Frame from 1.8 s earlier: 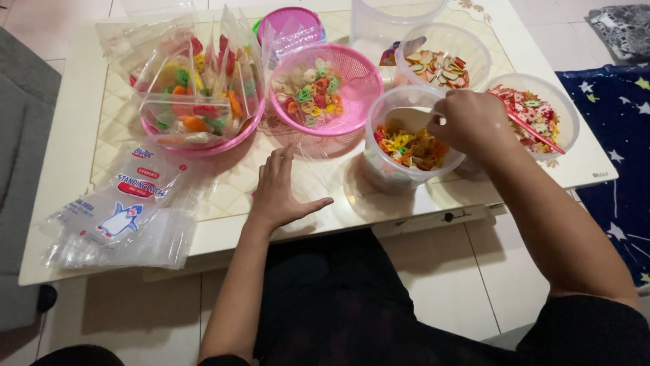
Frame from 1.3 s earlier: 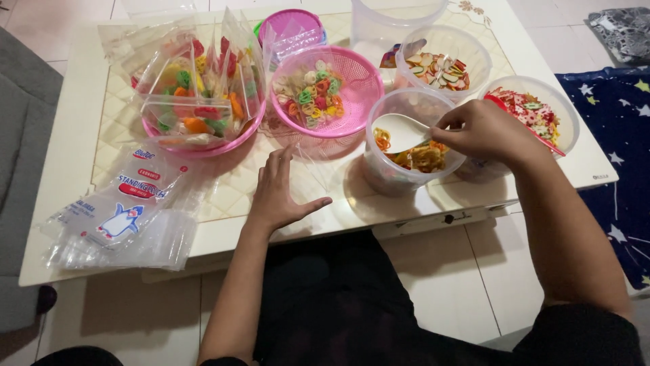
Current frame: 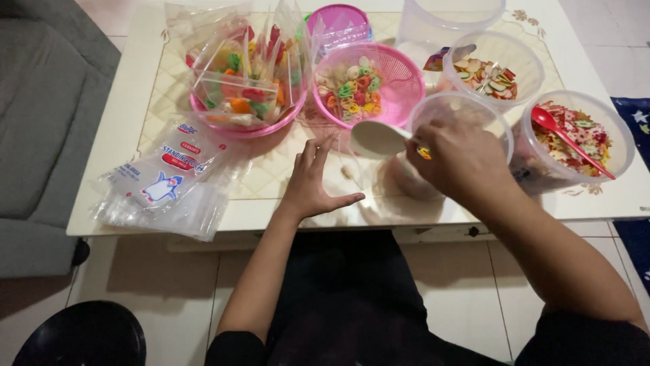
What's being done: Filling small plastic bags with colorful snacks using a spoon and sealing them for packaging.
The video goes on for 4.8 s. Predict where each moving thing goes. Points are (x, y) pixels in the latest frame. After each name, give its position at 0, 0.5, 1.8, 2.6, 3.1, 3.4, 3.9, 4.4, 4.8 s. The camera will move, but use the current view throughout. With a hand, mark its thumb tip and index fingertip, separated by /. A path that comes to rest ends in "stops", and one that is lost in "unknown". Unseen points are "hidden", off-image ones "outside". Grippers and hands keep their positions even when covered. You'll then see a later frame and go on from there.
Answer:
white plastic spoon: (386, 139) (459, 134) (459, 128) (491, 101) (448, 134) (454, 128) (391, 141) (463, 140) (447, 133)
right hand: (416, 155)/(420, 147) (485, 144)/(495, 141) (493, 138)/(507, 140) (526, 115)/(539, 111) (476, 145)/(484, 143) (478, 137)/(497, 144) (422, 149)/(426, 146) (491, 148)/(503, 145) (472, 146)/(483, 145)

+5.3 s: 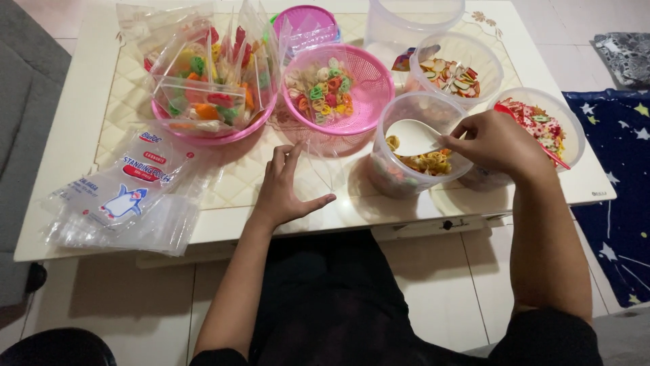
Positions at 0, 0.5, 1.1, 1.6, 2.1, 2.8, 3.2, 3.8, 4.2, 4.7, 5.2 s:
white plastic spoon: (418, 138) (418, 121) (413, 106) (416, 143) (416, 143) (421, 150) (416, 150) (426, 120) (414, 151) (392, 167) (404, 130)
clear tub of mostly yellow curly snacks: (419, 144) (419, 144) (419, 144) (419, 144) (419, 144) (419, 144) (419, 144) (419, 144) (424, 148) (404, 171) (403, 173)
left hand: (331, 197)/(303, 141) (335, 199)/(308, 142) (336, 198)/(309, 141) (339, 198)/(311, 139) (338, 198)/(311, 140) (338, 197)/(311, 140) (339, 196)/(311, 138) (342, 190)/(318, 129) (345, 195)/(319, 131) (346, 196)/(318, 130) (328, 190)/(303, 133)
right hand: (443, 145)/(460, 147) (448, 130)/(467, 128) (443, 117)/(454, 112) (443, 150)/(453, 144) (442, 147)/(451, 146) (450, 155)/(462, 153) (439, 154)/(451, 156) (457, 134)/(464, 132) (440, 161)/(449, 163) (425, 172)/(429, 177) (437, 141)/(448, 145)

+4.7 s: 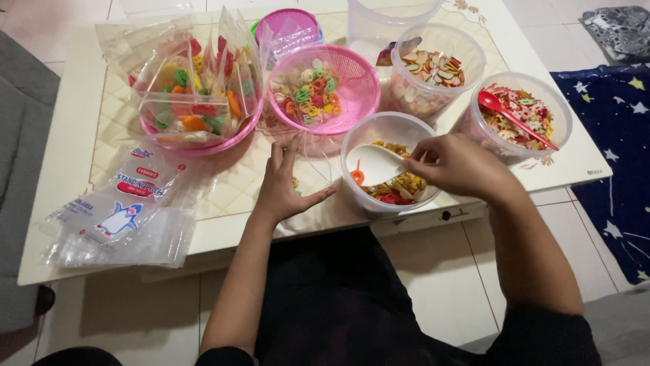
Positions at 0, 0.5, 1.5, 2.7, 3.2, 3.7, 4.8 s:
white plastic spoon: (380, 164) (388, 126) (386, 154) (389, 145) (352, 115) (382, 152) (371, 126)
open clear plastic pouch: (311, 168) (299, 169) (291, 168) (292, 168) (292, 169) (289, 165) (294, 172)
left hand: (336, 195)/(305, 133) (318, 192)/(289, 136) (316, 190)/(278, 131) (314, 189)/(282, 131) (315, 191)/(280, 132) (316, 189)/(278, 131) (318, 192)/(285, 134)
right hand: (412, 167)/(418, 171) (421, 135)/(432, 138) (413, 156)/(418, 150) (424, 147)/(432, 143) (388, 118)/(391, 119) (410, 154)/(415, 151) (403, 130)/(414, 126)

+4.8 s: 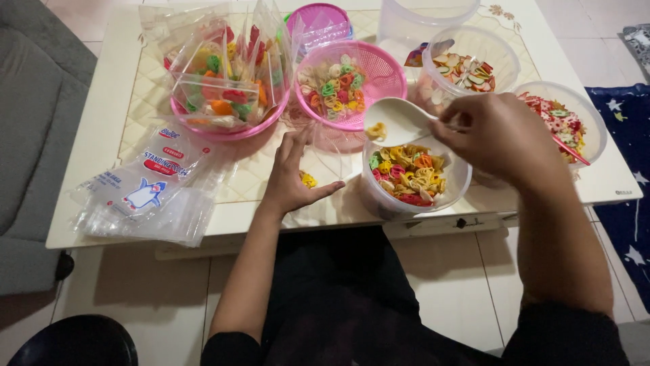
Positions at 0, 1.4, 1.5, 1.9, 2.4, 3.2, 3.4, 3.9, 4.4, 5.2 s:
white plastic spoon: (402, 122) (404, 159) (407, 155) (400, 168) (406, 152) (419, 117) (423, 145) (397, 161) (409, 169) (409, 166)
right hand: (435, 128)/(446, 125) (432, 160)/(448, 164) (434, 158)/(450, 161) (422, 170)/(435, 169) (435, 156)/(451, 163) (449, 131)/(463, 132) (454, 151)/(467, 152) (423, 165)/(428, 163) (435, 170)/(452, 172) (438, 165)/(455, 168)

